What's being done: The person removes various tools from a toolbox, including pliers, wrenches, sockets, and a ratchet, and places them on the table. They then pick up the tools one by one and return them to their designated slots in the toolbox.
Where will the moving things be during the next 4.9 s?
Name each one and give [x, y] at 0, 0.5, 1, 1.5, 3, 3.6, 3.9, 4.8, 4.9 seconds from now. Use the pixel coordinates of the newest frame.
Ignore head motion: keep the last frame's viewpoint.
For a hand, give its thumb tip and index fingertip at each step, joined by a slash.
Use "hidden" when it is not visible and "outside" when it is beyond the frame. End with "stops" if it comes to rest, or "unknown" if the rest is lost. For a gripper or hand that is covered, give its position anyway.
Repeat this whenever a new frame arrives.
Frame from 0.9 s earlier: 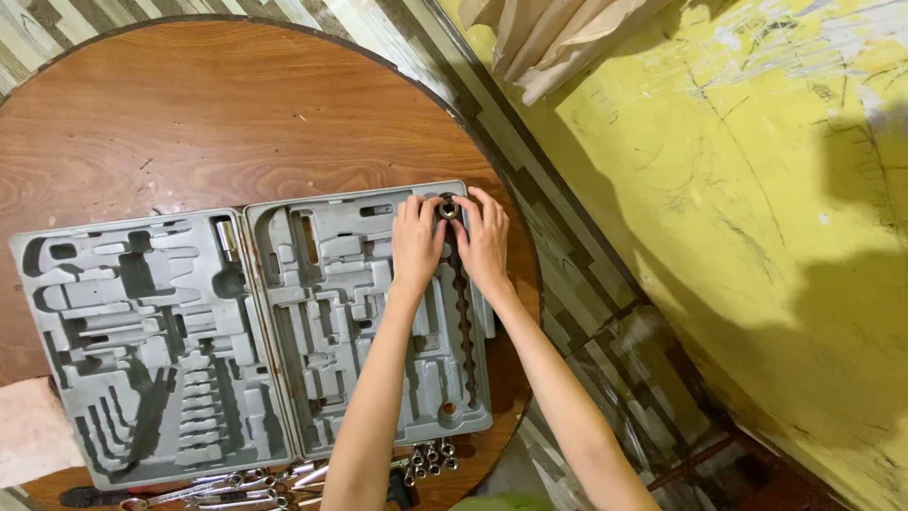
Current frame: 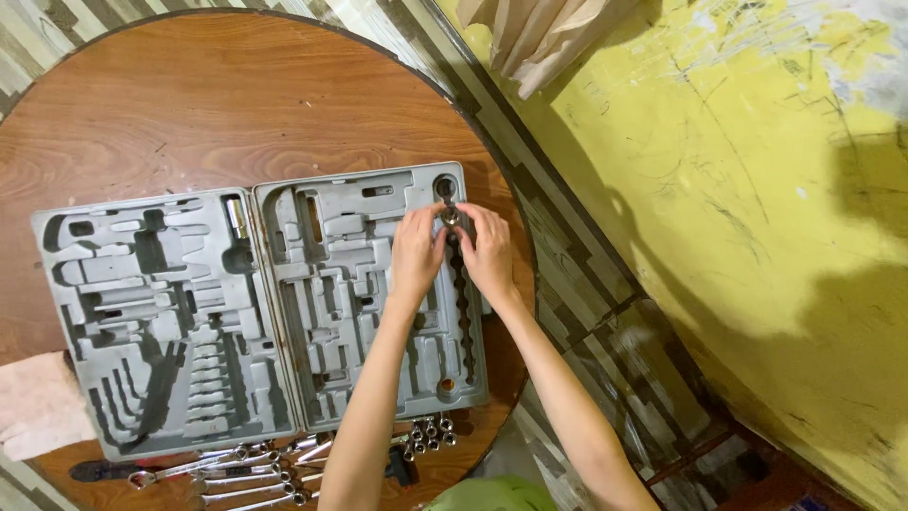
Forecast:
large chrome socket: [450, 217] [453, 325] [453, 417] [464, 442] [464, 428] [454, 463] stops
left hand: [444, 232]/[444, 207] [446, 341]/[447, 323] [443, 434]/[446, 419] [450, 451]/[459, 441] [451, 451]/[445, 435] outside outside outside outside
right hand: [455, 230]/[457, 208] [456, 342]/[459, 324] [458, 438]/[459, 425] [469, 463]/[475, 449] [474, 444]/[473, 426] outside outside outside outside

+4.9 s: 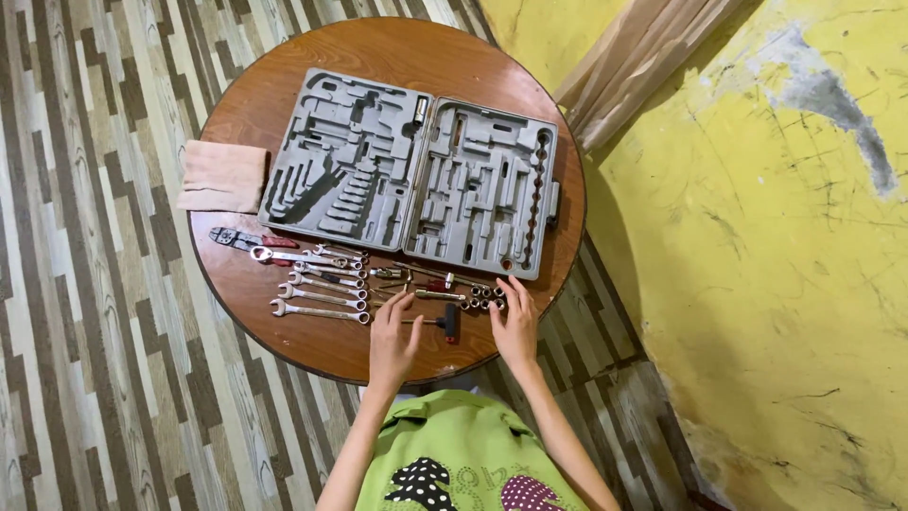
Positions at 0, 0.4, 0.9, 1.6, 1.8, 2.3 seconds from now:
left hand: [420, 318]/[414, 296] [378, 303]/[372, 280] [290, 273]/[286, 247] [274, 265]/[272, 240] [289, 268]/[288, 245] [326, 291]/[324, 266]
right hand: [492, 305]/[497, 281] [461, 295]/[467, 272] [374, 273]/[379, 250] [357, 273]/[366, 250] [372, 281]/[380, 259] [409, 301]/[417, 279]

